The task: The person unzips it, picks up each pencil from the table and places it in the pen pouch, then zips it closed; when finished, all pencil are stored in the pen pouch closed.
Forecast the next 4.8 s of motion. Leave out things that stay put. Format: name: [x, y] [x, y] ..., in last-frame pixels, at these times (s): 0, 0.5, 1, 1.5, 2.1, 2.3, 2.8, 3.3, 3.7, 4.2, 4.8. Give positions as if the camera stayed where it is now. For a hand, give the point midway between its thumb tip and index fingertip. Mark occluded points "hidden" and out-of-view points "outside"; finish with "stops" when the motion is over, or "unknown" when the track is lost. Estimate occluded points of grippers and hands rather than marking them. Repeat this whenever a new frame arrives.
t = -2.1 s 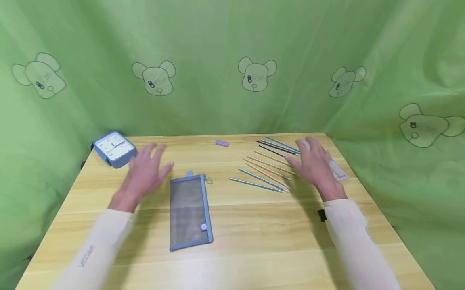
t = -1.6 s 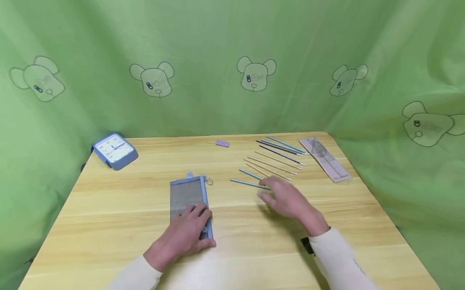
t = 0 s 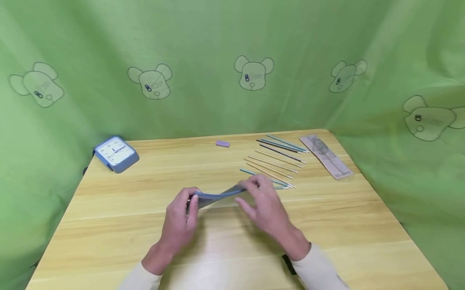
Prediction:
blue mesh zipper pouch: [219, 198] [217, 200] [216, 200] [212, 197] [211, 194] [211, 194] [211, 196] [209, 195] [206, 195] [218, 195] [206, 188]
teal pencil: [266, 189] [270, 214] [281, 235] stops
left hand: [210, 194] [191, 186] [196, 184] [252, 191] [259, 194] [258, 190] [253, 190] [252, 188] [243, 186] [211, 188] [183, 185]
right hand: [251, 189] [269, 192] [264, 191] [261, 191] [259, 191] [258, 191] [259, 192] [256, 193] [255, 195] [262, 196] [257, 200]

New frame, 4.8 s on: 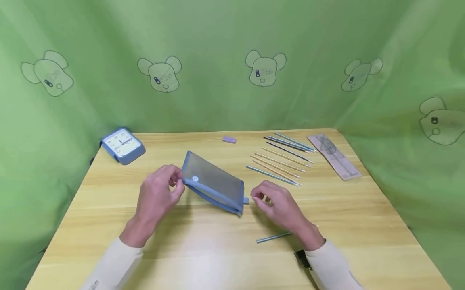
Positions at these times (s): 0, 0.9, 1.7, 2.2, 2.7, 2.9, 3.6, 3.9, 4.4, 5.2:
blue mesh zipper pouch: [213, 184] [216, 191] [221, 210] [219, 210] [214, 201] [210, 199] [205, 195] [205, 194] stops
teal pencil: [287, 234] [287, 234] [287, 234] [287, 234] [287, 234] [287, 234] [286, 234] [283, 233] [279, 219] [235, 197]
left hand: [191, 180] [199, 186] [238, 214] [234, 206] [231, 194] [227, 190] [220, 185] [221, 184] [222, 183] [228, 181]
right hand: [264, 198] [254, 196] [253, 192] [251, 190] [269, 195] [282, 217] [291, 232] [291, 231] [284, 214] [245, 189]

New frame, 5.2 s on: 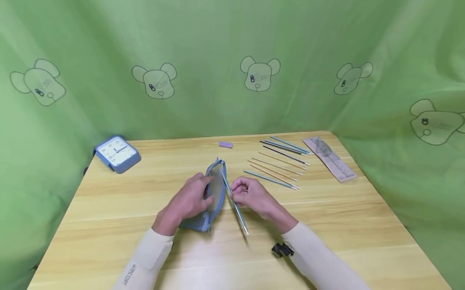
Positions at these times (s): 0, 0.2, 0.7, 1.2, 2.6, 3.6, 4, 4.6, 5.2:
blue mesh zipper pouch: [206, 199] [208, 198] [210, 198] [214, 194] stops
teal pencil: [234, 202] [230, 198] [224, 192] [221, 190] hidden hidden hidden hidden hidden
teal pencil: [270, 180] [270, 180] [270, 180] [270, 180] [270, 180] [266, 188] [265, 189] [260, 191] [256, 188]
left hand: [226, 186] [227, 186] [232, 186] [231, 180] [225, 176] stops
right hand: [243, 194] [240, 190] [233, 182] [232, 181] [279, 180] [279, 189] [278, 189] [273, 190] [268, 189]

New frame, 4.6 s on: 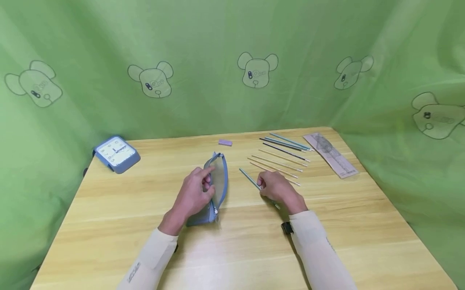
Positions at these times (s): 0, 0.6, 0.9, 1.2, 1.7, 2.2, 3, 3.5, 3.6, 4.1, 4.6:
blue mesh zipper pouch: [211, 191] [211, 191] [212, 190] [213, 191] [217, 196] [218, 193] [219, 191] [227, 186] stops
teal pencil: [260, 189] [255, 187] [250, 176] [242, 185] [236, 189] [229, 191] [223, 191] stops
left hand: [226, 177] [226, 177] [227, 178] [228, 178] [237, 183] [239, 183] [235, 181] stops
right hand: [273, 188] [268, 187] [261, 177] [256, 185] [248, 187] [242, 187] [238, 188] [238, 195] stops

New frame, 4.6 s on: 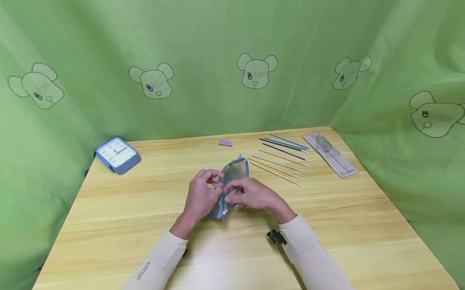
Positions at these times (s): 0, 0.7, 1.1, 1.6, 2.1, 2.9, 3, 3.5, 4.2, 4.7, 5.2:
blue mesh zipper pouch: [229, 188] [227, 189] [220, 189] [224, 190] [227, 191] [221, 192] [219, 192] [217, 190] stops
yellow pencil: [275, 174] [275, 174] [275, 174] [275, 174] [275, 174] [275, 174] [275, 174] [275, 174] [275, 174] [272, 183] [259, 188]
right hand: [236, 196] [239, 186] [242, 185] [242, 197] [244, 192] [253, 180] [265, 175] [290, 172] [291, 176] [286, 183] [274, 190]

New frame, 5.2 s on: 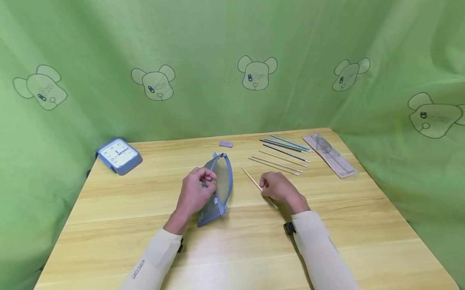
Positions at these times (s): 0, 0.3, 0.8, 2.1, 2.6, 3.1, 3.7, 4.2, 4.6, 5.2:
yellow pencil: [259, 188] [259, 187] [247, 183] [226, 191] hidden hidden hidden hidden hidden hidden
yellow pencil: [274, 166] [274, 166] [274, 166] [274, 166] [274, 166] [274, 166] [274, 166] [275, 168] [273, 171] [267, 177]
left hand: [226, 181] [226, 181] [226, 182] [239, 189] [233, 184] [227, 181] stops
right hand: [274, 190] [273, 189] [261, 185] [241, 188] [242, 185] [279, 170] [295, 168] [294, 173] [290, 177] [285, 183]

